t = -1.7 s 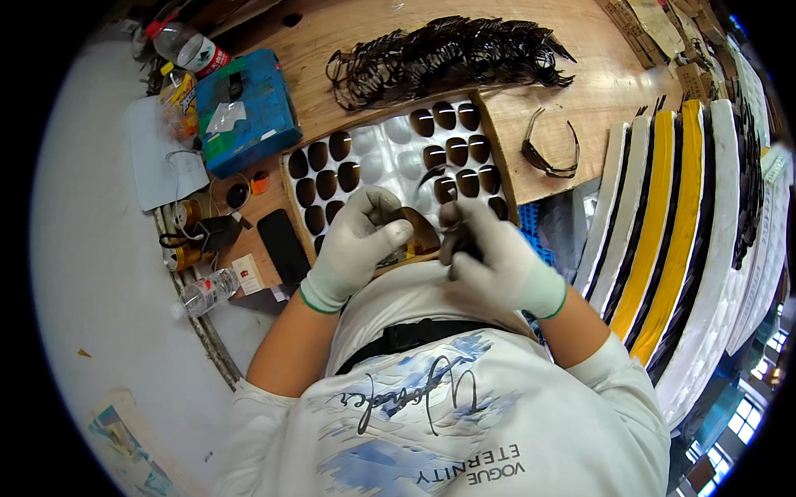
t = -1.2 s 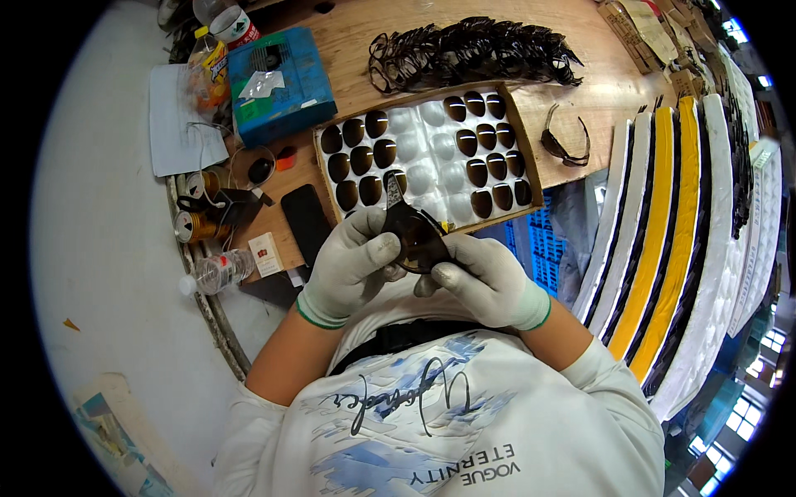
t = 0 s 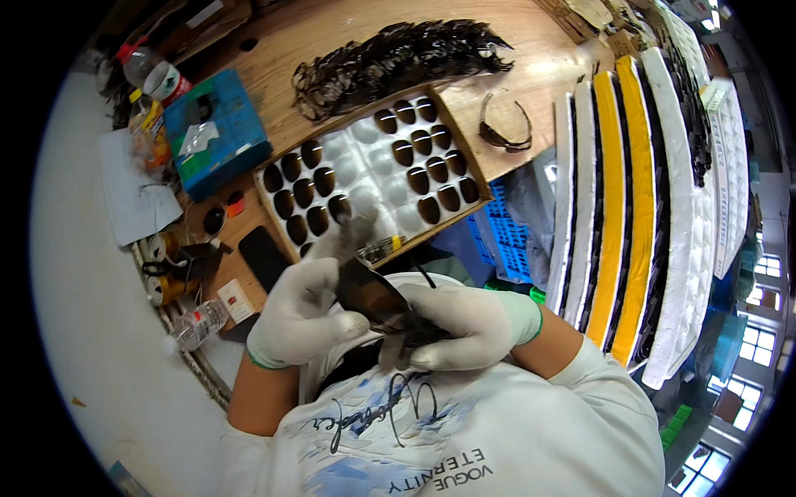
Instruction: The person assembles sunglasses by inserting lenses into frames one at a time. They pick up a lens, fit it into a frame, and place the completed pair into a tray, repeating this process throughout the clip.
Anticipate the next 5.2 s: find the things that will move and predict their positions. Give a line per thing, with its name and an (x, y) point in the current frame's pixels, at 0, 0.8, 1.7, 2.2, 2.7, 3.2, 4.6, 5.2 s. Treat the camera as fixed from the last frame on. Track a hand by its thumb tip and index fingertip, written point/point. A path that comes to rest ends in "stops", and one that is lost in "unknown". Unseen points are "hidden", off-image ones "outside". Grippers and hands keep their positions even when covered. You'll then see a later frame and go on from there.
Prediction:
dark sunglasses: (388, 308) (496, 149) (503, 155) (723, 200) (690, 173) (694, 187) hidden hidden
dark sunglasses: (501, 138) (501, 138) (500, 154) (719, 201) (687, 174) (690, 190) hidden hidden
dark sunglasses frame: hidden hidden hidden hidden hidden (305, 88) (286, 263) (351, 287)
brown tinted lens: (311, 153) (311, 153) (311, 153) (311, 153) (311, 153) hidden (363, 232) (349, 287)
left hand: (370, 329)/(380, 275) (437, 221)/(433, 202) (383, 279)/(383, 263) (430, 263)/(432, 253) (486, 238)/(482, 225) (326, 94)/(289, 101) (295, 308)/(301, 290) (346, 320)/(345, 315)
right hand: (409, 348)/(377, 295) (493, 158)/(491, 149) (509, 173)/(505, 160) (718, 216)/(722, 198) (693, 191)/(691, 171) (711, 196)/(707, 177) (369, 235)/(365, 211) (375, 269)/(360, 259)

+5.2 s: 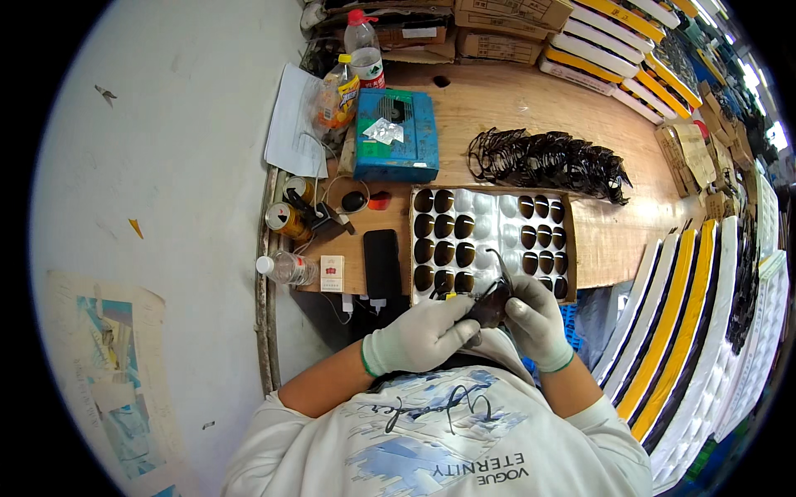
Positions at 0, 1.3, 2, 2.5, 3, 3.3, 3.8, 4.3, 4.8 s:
dark sunglasses frame: (485, 306) (534, 268) (590, 233) (529, 270) (482, 307) (491, 311) (486, 315) (503, 287) (593, 268)
brown tinted lens: (493, 302) (543, 263) (593, 242) hidden hidden hidden hidden hidden hidden
brown tinted lens: (526, 206) (526, 206) (513, 206) (511, 276) (473, 299) (479, 303) (475, 308) (490, 281) hidden
left hand: (474, 325)/(467, 324) (531, 284)/(529, 266) (520, 209)/(506, 199) (511, 280)/(505, 273) (460, 306)/(465, 304) (467, 317)/(474, 313) (472, 313)/(467, 318) (491, 299)/(490, 290) (484, 171)/(480, 172)
right hand: (510, 301)/(497, 291) (536, 285)/(554, 244) (593, 257)/(594, 227) (523, 295)/(517, 277) (496, 333)/(481, 335) (508, 338)/(496, 341) (491, 339)/(490, 325) (497, 311)/(505, 308) (587, 276)/(582, 259)

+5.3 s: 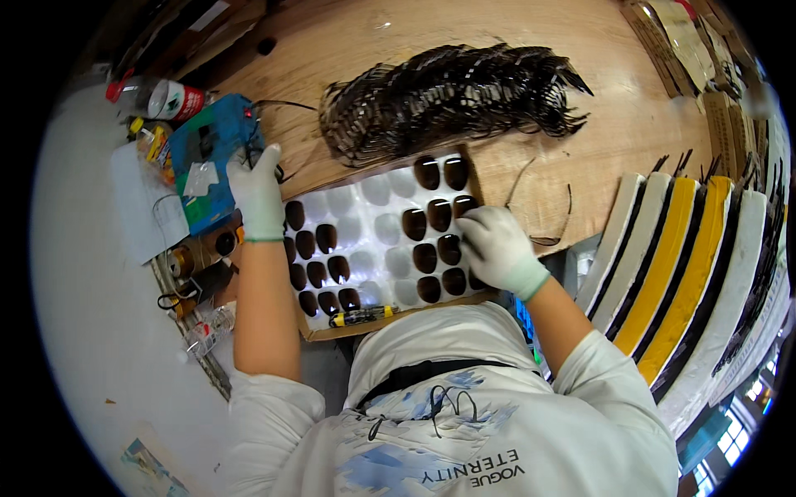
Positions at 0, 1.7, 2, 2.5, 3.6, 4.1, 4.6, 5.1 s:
dark sunglasses frame: (252, 139) (310, 391) (303, 400) (324, 397) (530, 214) (374, 342) (312, 385) (317, 387)
brown tinted lens: hidden (302, 408) (296, 413) (319, 410) (534, 259) hidden hidden hidden
brown tinted lens: (455, 171) (455, 171) (455, 171) (455, 171) (458, 171) (353, 368) (291, 396) (295, 397)
left hand: (276, 146)/(259, 147) (302, 412)/(311, 396) (294, 417)/(303, 404) (323, 417)/(324, 394) (459, 179)/(444, 164) (342, 352)/(348, 333) (295, 392)/(304, 380) (299, 384)/(306, 377)
right hand: (465, 245)/(460, 224) (326, 396)/(333, 398) (318, 404)/(331, 415) (338, 411)/(343, 406) (526, 276)/(531, 208) (375, 381)/(373, 362) (335, 407)/(335, 404) (334, 415)/(337, 407)

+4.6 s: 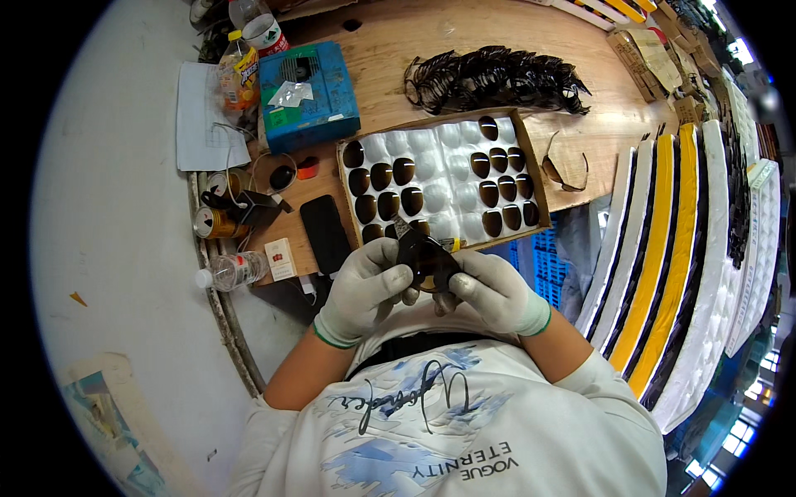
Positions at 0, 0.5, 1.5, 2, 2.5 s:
dark sunglasses frame: (427, 258) (433, 259) (501, 213) (552, 186) (550, 174)
dark sunglasses frame: hidden hidden hidden (400, 87) (367, 69)
left hand: (405, 269)/(411, 260) (409, 260)/(413, 257) (476, 216)/(475, 202) (397, 82)/(398, 93) (366, 59)/(365, 75)
right hand: (455, 279)/(445, 291) (452, 293)/(452, 288) (513, 232)/(507, 207) (549, 193)/(549, 182) (547, 189)/(548, 155)

